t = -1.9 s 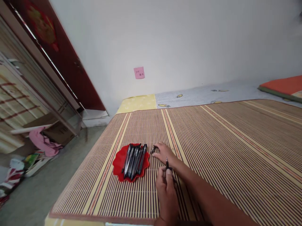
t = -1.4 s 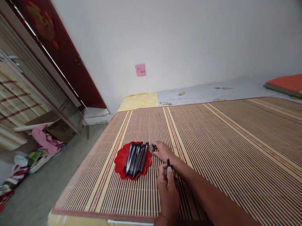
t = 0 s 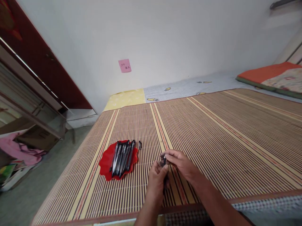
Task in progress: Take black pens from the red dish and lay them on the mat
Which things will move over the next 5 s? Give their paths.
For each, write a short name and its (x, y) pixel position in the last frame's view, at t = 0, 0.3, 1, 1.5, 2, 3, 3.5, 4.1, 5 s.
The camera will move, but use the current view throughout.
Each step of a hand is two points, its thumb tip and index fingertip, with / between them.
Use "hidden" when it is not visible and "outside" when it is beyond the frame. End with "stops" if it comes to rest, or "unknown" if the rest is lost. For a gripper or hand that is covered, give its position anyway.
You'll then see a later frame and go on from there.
black pen with clear barrel: (164, 166) (165, 170) (167, 170) (169, 175) (165, 168) (163, 169) (164, 168) (161, 165) (146, 157)
thin pen refill: hidden hidden hidden (173, 156) (174, 154) (170, 159) (168, 159) (164, 160) (165, 165)
left hand: (168, 163)/(165, 166) (165, 161)/(168, 167) (168, 163)/(168, 167) (173, 167)/(171, 173) (170, 163)/(168, 166) (170, 167)/(168, 166) (170, 165)/(168, 164) (166, 162)/(168, 159) (146, 162)/(146, 152)
right hand: (164, 155)/(161, 156) (165, 156)/(162, 156) (166, 154)/(163, 153) (175, 145)/(175, 143) (177, 144)/(177, 142) (172, 150)/(168, 150) (168, 151)/(166, 151) (164, 156)/(163, 156) (163, 153)/(164, 155)

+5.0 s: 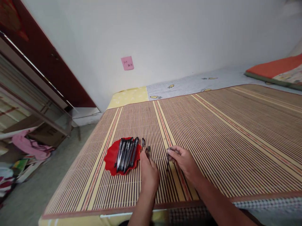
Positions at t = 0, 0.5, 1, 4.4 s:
thin pen refill: (168, 161) (168, 162) (154, 156) hidden
left hand: (150, 159)/(149, 149) (151, 161)/(155, 155) (147, 165)/(150, 155) (174, 179)/(181, 168)
right hand: (167, 150)/(168, 152) (166, 152)/(167, 154) (149, 146)/(152, 146) unknown

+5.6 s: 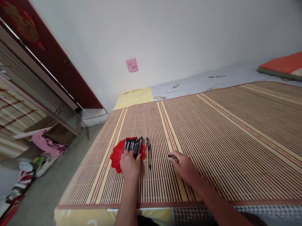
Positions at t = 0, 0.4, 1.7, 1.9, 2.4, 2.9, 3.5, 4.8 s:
black pen with clear barrel: (140, 148) (145, 147) (172, 163) (171, 163) (173, 165) (171, 168) (172, 168) (167, 163)
black pen cap: hidden (145, 135) (186, 152) (181, 152) (182, 152) (180, 153) (179, 153) (198, 142)
left hand: (138, 153)/(135, 155) (143, 152)/(142, 155) (176, 162)/(176, 161) (175, 163)/(175, 161) (173, 159)/(175, 169) (173, 160)/(174, 167) (172, 160)/(175, 167) (174, 161)/(172, 167)
right hand: (170, 157)/(168, 156) (170, 156)/(168, 157) (183, 145)/(182, 147) (174, 151)/(176, 156) (174, 152)/(173, 154) (174, 153)/(172, 156) (173, 154)/(171, 156) (191, 142)/(190, 141)

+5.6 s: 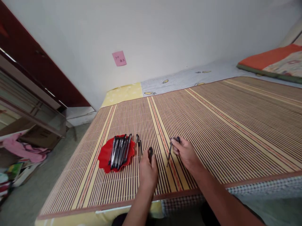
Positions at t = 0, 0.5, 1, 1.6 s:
black pen with clear barrel: (151, 156) (159, 156) (149, 151) (144, 151)
black pen cap: (178, 140) (174, 142) (173, 143) (171, 145)
thin pen refill: (169, 154) (168, 157) (167, 158) (167, 160)
left hand: (153, 154)/(153, 148) (158, 161)/(161, 160) (150, 156)/(153, 155) (146, 156)/(147, 152)

